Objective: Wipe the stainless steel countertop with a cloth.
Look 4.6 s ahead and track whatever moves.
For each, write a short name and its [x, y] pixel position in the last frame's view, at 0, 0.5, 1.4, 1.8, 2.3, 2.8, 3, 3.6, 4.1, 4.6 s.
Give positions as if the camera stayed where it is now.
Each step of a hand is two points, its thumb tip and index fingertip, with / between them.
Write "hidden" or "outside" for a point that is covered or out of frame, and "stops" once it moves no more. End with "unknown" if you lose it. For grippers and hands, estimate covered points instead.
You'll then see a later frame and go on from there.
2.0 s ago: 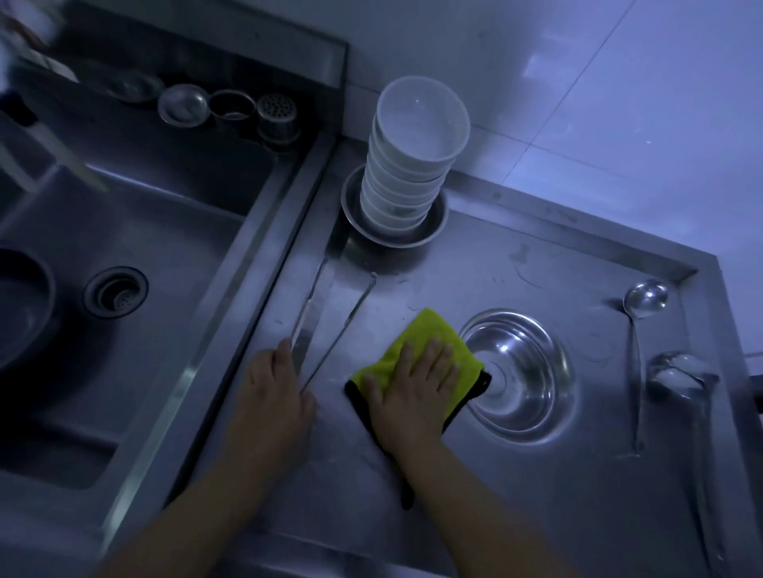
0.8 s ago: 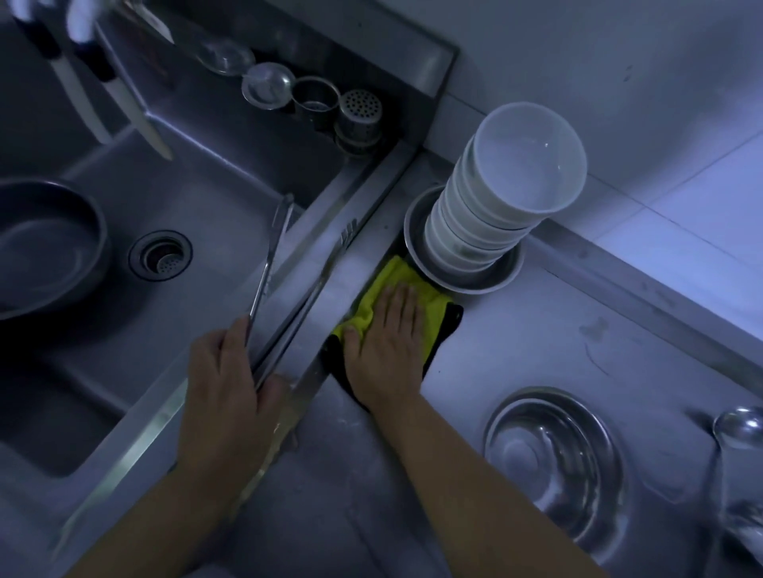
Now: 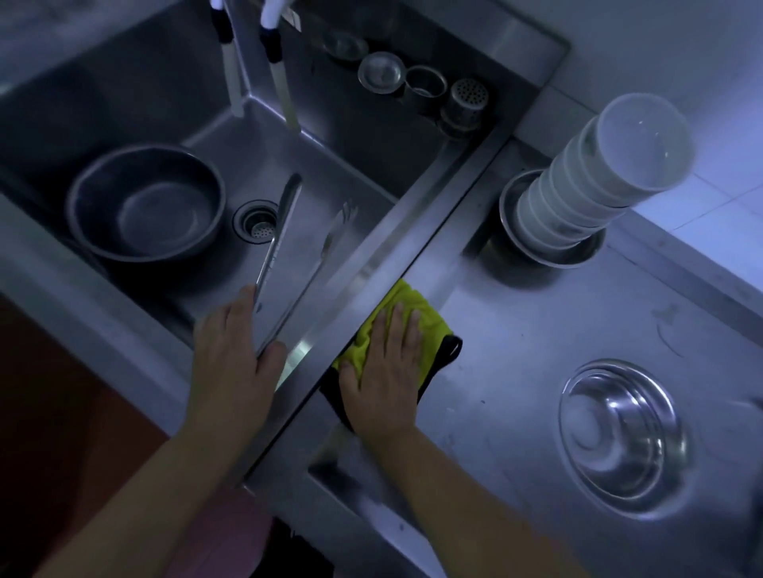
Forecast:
yellow-green cloth with black trim: [393, 349] [405, 325] [293, 449] [362, 487] [495, 333] [533, 445] [540, 470] [490, 444] [526, 340] [464, 342]
metal serving tongs: [290, 272] [235, 289] [199, 326] [297, 341] [383, 350] [482, 376] [494, 383] [454, 392] [429, 406] [346, 381]
left hand: [276, 340]/[256, 288] [220, 366]/[206, 331] [177, 420]/[156, 366] [270, 427]/[253, 368] [369, 413]/[350, 361] [479, 432]/[486, 443] [484, 438]/[480, 473] [441, 452]/[447, 471] [402, 454]/[398, 466] [309, 445]/[317, 464]
right hand: [350, 357]/[387, 308] [429, 314]/[424, 280] [262, 507]/[261, 437] [318, 511]/[345, 446] [458, 347]/[478, 305] [513, 487]/[512, 444] [519, 506]/[524, 472] [476, 480]/[458, 450] [524, 344]/[512, 312] [424, 359]/[435, 316]

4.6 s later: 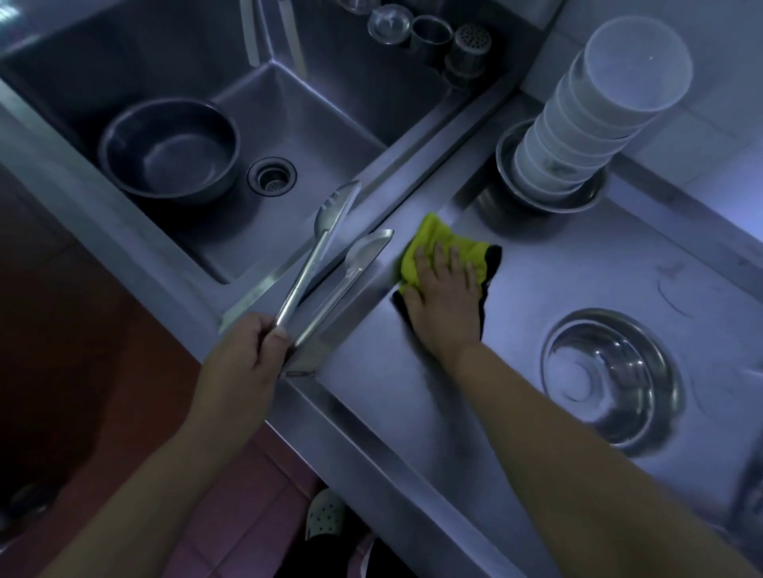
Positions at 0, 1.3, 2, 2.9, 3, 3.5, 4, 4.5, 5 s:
yellow-green cloth with black trim: [447, 272] [576, 273] [402, 491] outside outside [576, 512] [645, 439] [587, 379] [634, 358]
metal serving tongs: [320, 277] [398, 300] [392, 304] stops
left hand: [279, 324]/[285, 342] [369, 351]/[364, 340] [227, 462]/[224, 429] [472, 553]/[481, 506] [502, 560]/[513, 515] [501, 477]/[508, 439] [578, 417]/[563, 402] [571, 417]/[557, 407] [564, 420]/[557, 400]
right hand: [407, 286]/[421, 246] [542, 273]/[560, 244] [356, 532]/[347, 463] outside outside [542, 531]/[527, 475] [640, 430]/[640, 402] [572, 387]/[557, 364] [616, 381]/[618, 388]

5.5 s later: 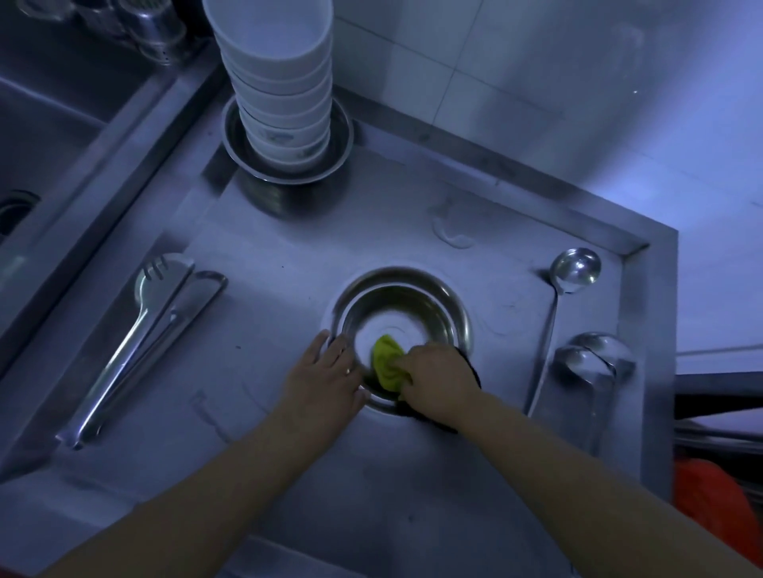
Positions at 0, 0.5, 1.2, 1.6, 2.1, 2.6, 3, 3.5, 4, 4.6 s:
yellow-green cloth with black trim: [403, 372] [387, 237] [465, 206] [425, 186] [500, 237] [498, 338] [463, 461] outside outside outside
left hand: [358, 389]/[350, 380] [329, 301]/[315, 276] [369, 263]/[367, 240] [364, 256]/[369, 223] [385, 267]/[391, 237] [393, 322]/[402, 288] [347, 399]/[358, 359] [363, 541]/[371, 486] outside/[347, 555] [554, 549]/[562, 497]
right hand: [406, 375]/[393, 364] [388, 241]/[387, 225] [436, 217]/[457, 186] [385, 199]/[402, 160] [461, 248]/[484, 213] [460, 345]/[482, 299] [424, 479]/[439, 417] outside outside outside

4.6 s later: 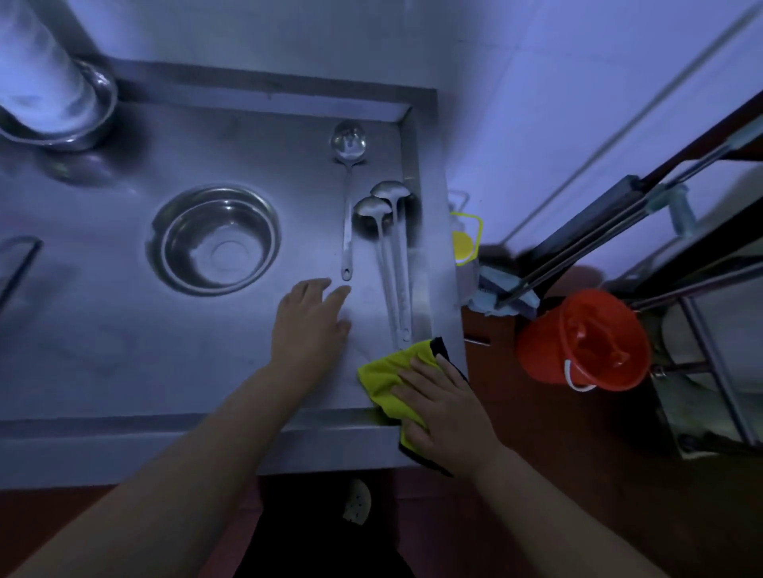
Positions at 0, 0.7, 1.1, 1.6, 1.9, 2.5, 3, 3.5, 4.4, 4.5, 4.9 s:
yellow-green cloth with black trim: [409, 387] [408, 277] [403, 210] [401, 169] [377, 129] [308, 205] [315, 330] [353, 173] [366, 353] [365, 362] [241, 351]
bunch of steel ladles: [376, 232] [354, 196] [339, 190] [314, 184] [249, 153] [198, 170] [211, 184] [258, 192] [230, 260] [211, 267] [90, 271]
left hand: [341, 326]/[340, 289] [366, 233]/[351, 214] [335, 216]/[311, 204] [302, 191]/[301, 191] [249, 175]/[247, 182] [192, 200]/[189, 205] [202, 215]/[197, 223] [240, 218]/[237, 228] [214, 325]/[208, 339] [191, 332]/[186, 348] [50, 337]/[43, 353]
right hand: [405, 418]/[394, 388] [410, 299]/[397, 281] [392, 232]/[390, 203] [376, 187]/[384, 151] [346, 149]/[354, 115] [296, 233]/[278, 201] [326, 362]/[294, 335] [336, 195]/[329, 160] [349, 390]/[335, 341] [346, 395]/[332, 348] [211, 392]/[202, 340]

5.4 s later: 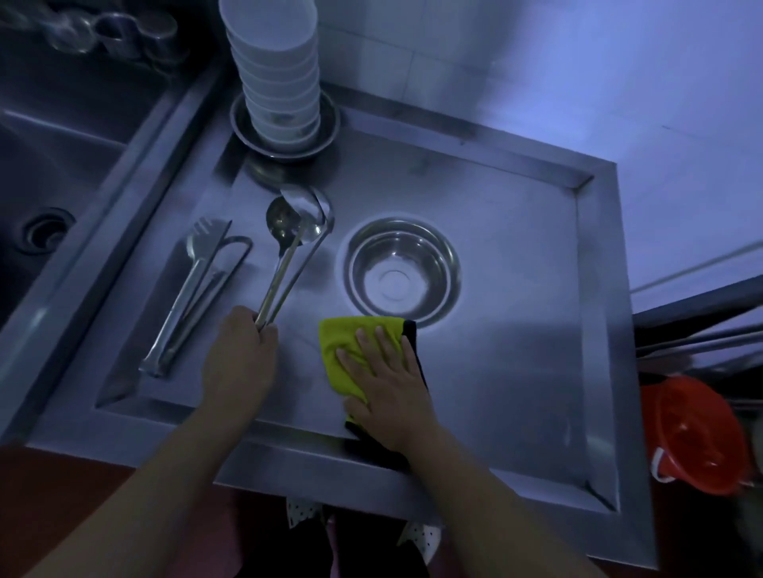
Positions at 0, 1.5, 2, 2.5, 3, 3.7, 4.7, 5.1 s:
yellow-green cloth with black trim: [365, 369] [503, 196] [598, 215] [601, 394] [537, 469] [382, 368] [345, 338] [318, 269]
metal serving tongs: [193, 298] [193, 298] [193, 298] [193, 298] [193, 298] [193, 298] [243, 298] [235, 272]
bunch of steel ladles: [284, 265] [298, 279] [298, 279] [298, 279] [298, 279] [282, 281] [264, 273] [224, 216]
left hand: [266, 322]/[257, 334] [467, 256]/[467, 222] [519, 274]/[526, 237] [490, 347]/[510, 311] [357, 374]/[368, 327] [247, 335]/[237, 335] [216, 317]/[211, 315] [183, 272]/[174, 276]
right hand: [349, 399]/[342, 350] [485, 212]/[483, 179] [569, 227]/[584, 200] [572, 419]/[587, 379] [496, 470]/[514, 435] [346, 401]/[361, 353] [315, 376]/[325, 333] [290, 293]/[303, 258]

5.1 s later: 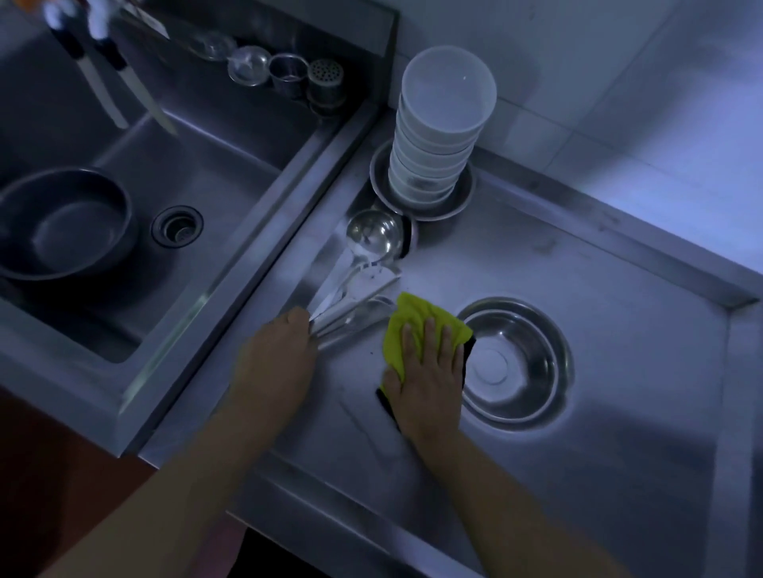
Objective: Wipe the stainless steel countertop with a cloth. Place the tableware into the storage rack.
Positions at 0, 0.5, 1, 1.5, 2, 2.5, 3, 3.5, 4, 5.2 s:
yellow-green cloth with black trim: [424, 348] [366, 263] [255, 380] [331, 466] [424, 462] [579, 509] [615, 569] outside outside hidden
metal serving tongs: [334, 317] [226, 267] [203, 277] [266, 296] [321, 315] [393, 340] [489, 379] [539, 385] [557, 420] hidden
bunch of steel ladles: [346, 274] [215, 213] [165, 234] [238, 258] [324, 277] [432, 310] [566, 367] [631, 382] [666, 425] hidden
left hand: [304, 336]/[298, 340] [170, 287]/[161, 295] [98, 322]/[89, 332] [162, 348]/[147, 360] [251, 363]/[237, 375] [391, 405]/[379, 419] [541, 469]/[540, 488] [613, 500]/[604, 515] [651, 576]/outside unknown
right hand: [392, 368]/[409, 330] [338, 278]/[351, 243] [216, 406]/[245, 354] [311, 488]/[321, 433] [387, 473]/[419, 424] [532, 507]/[569, 465] [652, 534]/[665, 539] outside outside unknown

